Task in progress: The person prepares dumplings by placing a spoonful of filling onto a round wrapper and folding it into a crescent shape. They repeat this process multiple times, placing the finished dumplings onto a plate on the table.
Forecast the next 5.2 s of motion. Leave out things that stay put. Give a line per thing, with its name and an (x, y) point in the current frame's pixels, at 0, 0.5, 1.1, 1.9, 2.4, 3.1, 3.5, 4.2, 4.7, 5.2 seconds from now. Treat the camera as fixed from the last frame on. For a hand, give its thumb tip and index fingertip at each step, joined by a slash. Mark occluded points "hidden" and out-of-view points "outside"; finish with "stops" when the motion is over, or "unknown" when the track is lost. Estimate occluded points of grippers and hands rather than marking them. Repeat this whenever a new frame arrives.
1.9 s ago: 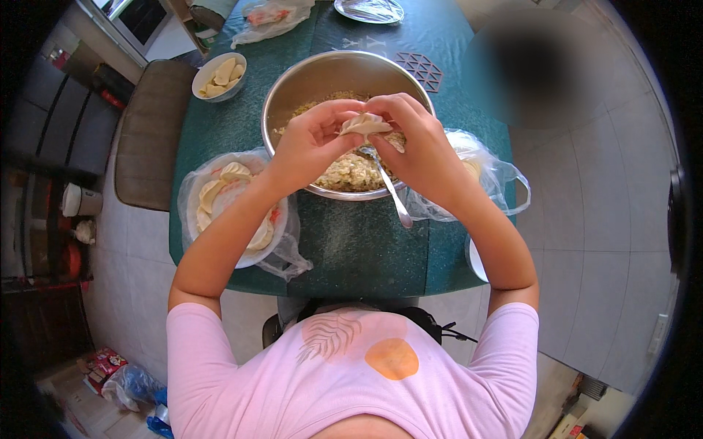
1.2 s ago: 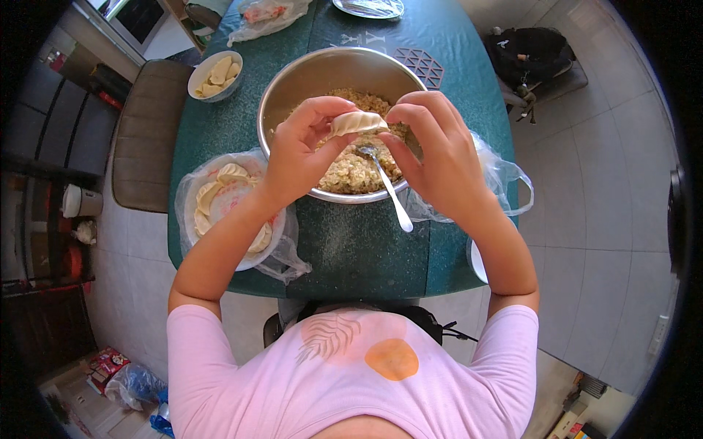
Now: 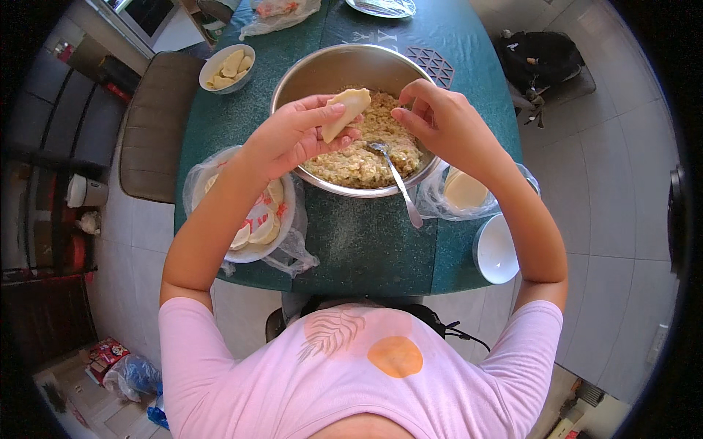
pleated crescent dumpling: (345, 112) (276, 109) (246, 194) (237, 61) (242, 65) hidden hidden hidden hidden hidden
left hand: (339, 104)/(348, 101) (262, 103)/(280, 99) (242, 205)/(244, 187) (236, 61)/(233, 60) (233, 66)/(233, 64) (267, 140)/(274, 122) (364, 254)/(369, 248) (400, 278)/(407, 268) (466, 189)/(465, 184) (461, 182)/(463, 183)
right hand: (396, 116)/(409, 108) (406, 107)/(393, 105) (399, 103)/(391, 102) (384, 118)/(379, 123) (391, 123)/(387, 124) (485, 175)/(484, 169) (460, 179)/(453, 174) (462, 171)/(460, 165) (474, 176)/(474, 171) (471, 188)/(470, 182)

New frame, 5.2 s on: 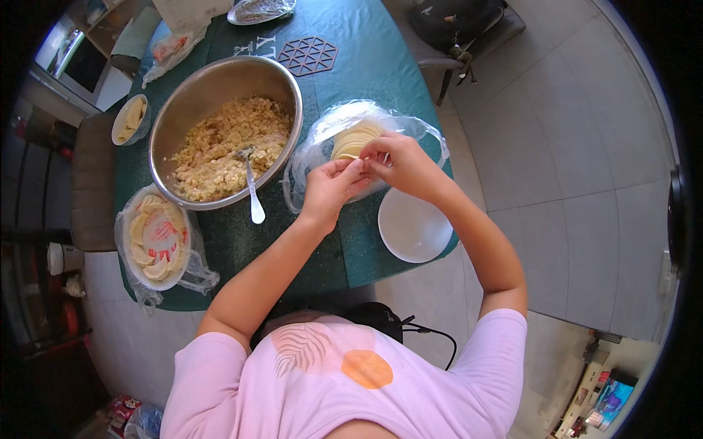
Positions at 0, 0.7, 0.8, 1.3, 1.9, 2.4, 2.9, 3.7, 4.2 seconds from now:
round dumpling wrapper: (354, 160) (353, 160) (356, 160) (354, 159) (357, 159) (354, 156) (360, 163) (352, 155) (335, 156)
left hand: (356, 160)/(364, 161) (359, 166)/(361, 165) (364, 170)/(364, 167) (364, 171)/(367, 172) (360, 169)/(361, 168) (361, 159)/(362, 167) (343, 159)/(350, 169) (294, 236)/(297, 232) (274, 273)/(278, 266)
right hand: (367, 163)/(366, 157) (370, 166)/(371, 161) (378, 164)/(377, 158) (376, 166)/(376, 161) (379, 160)/(383, 162) (371, 156)/(375, 149) (367, 150)/(371, 139) (343, 137)/(345, 140) (339, 161)/(346, 156)

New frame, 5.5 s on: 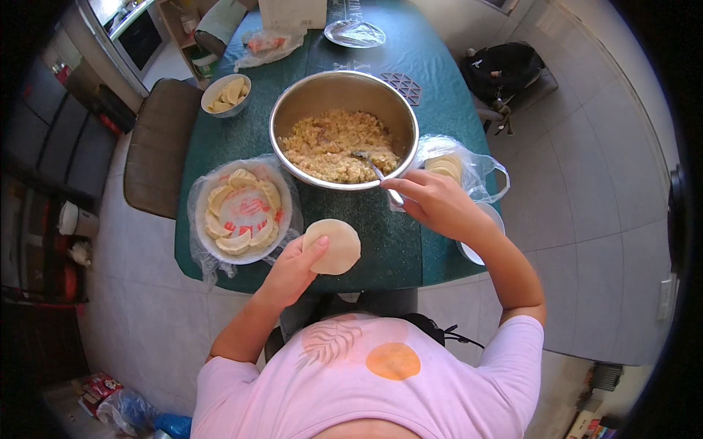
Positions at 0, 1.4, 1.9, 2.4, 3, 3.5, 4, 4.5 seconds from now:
round dumpling wrapper: (332, 246) (298, 225) (322, 182) (335, 161) (341, 164) (343, 170) (344, 174) (346, 177)
metal spoon: (378, 173) (360, 143) (389, 113) (397, 122) (381, 156) (394, 169) (400, 168) (400, 170)
left hand: (328, 239)/(342, 234) (288, 214)/(300, 208) (298, 166)/(316, 160) (308, 144)/(330, 136) (308, 147)/(336, 139) (310, 152)/(337, 142) (310, 153)/(338, 145) (316, 156)/(340, 148)
right hand: (403, 204)/(388, 186) (378, 131)/(372, 136) (432, 103)/(421, 106) (456, 111)/(439, 111) (436, 211)/(426, 188) (454, 217)/(446, 198) stops

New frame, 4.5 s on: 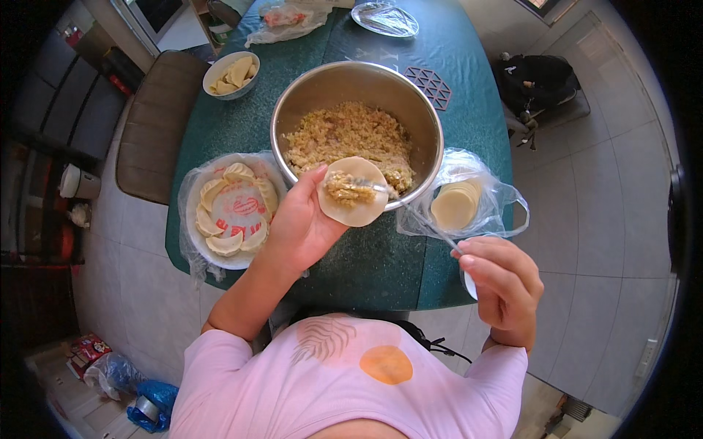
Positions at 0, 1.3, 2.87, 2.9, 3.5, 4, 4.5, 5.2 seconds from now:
round dumpling wrapper: (353, 192) (294, 181) (394, 224) (402, 232) (461, 281) (475, 285) (474, 277) (470, 270)
metal spoon: (416, 214) (369, 149) (525, 244) (525, 254) (529, 294) (524, 302) (535, 304) (530, 302)
left hand: (320, 165)/(351, 156) (261, 169)/(288, 154) (369, 219)/(400, 196) (379, 228)/(410, 206) (453, 281)/(470, 260) (468, 291)/(485, 264) (466, 283)/(480, 256) (459, 277)/(476, 250)
right hand: (463, 270)/(459, 257) (389, 152)/(386, 145) (547, 280)/(548, 271) (547, 285)/(549, 276) (544, 325)/(544, 318) (541, 333)/(541, 325) stops

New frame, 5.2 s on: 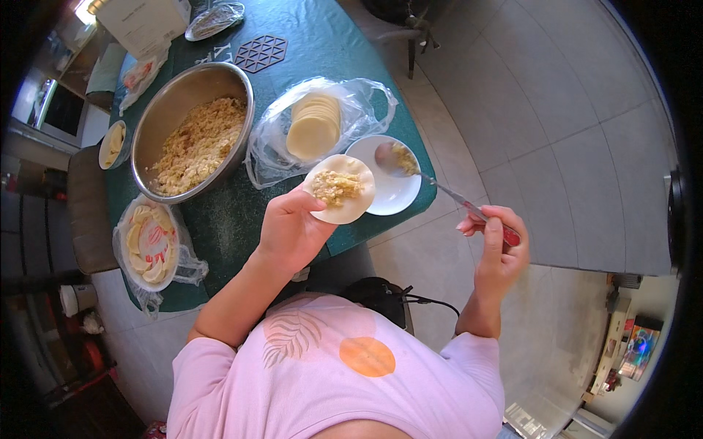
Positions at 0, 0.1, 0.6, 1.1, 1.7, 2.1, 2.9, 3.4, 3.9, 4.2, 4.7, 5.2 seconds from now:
round dumpling wrapper: (338, 189) (339, 191) (344, 201) (357, 212) (230, 234) (170, 242) (227, 258) (258, 272) (269, 281) (270, 275) (267, 275) (263, 273)
metal spoon: (443, 189) (432, 192) (432, 178) (417, 189) (224, 154) (237, 154) stops
right hand: (494, 220)/(485, 209) (490, 224)/(481, 213) (472, 206)/(464, 195) (485, 217)/(475, 206) (271, 177)/(244, 169) (254, 169)/(227, 157) (260, 255)/(244, 244) (290, 263)/(279, 257) (300, 269)/(292, 262) (300, 259)/(296, 247) (295, 269)/(292, 256) (295, 271)/(289, 255)

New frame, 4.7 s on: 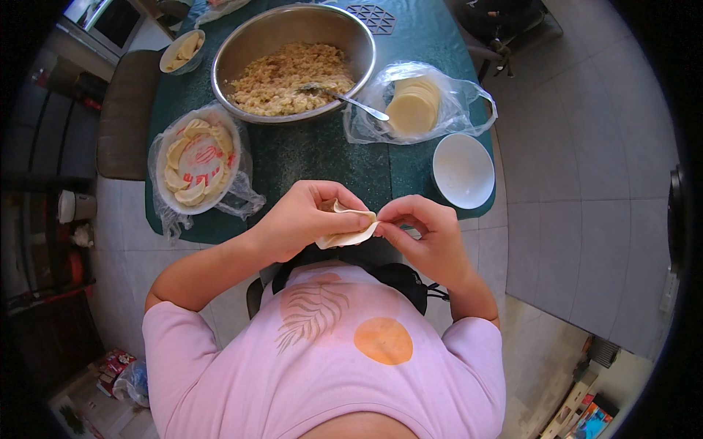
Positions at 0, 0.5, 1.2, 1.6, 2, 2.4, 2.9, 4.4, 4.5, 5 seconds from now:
round dumpling wrapper: (347, 227) (346, 224) (343, 223) (343, 223) (347, 223) (344, 225) (341, 225) (355, 223) (362, 225) (365, 221)
left hand: (365, 220)/(364, 214) (355, 215)/(354, 207) (358, 218)/(361, 207) (355, 224)/(358, 215) (355, 225)/(362, 207) (353, 227)/(360, 210) (352, 228)/(356, 203) (353, 223)/(357, 211) stops

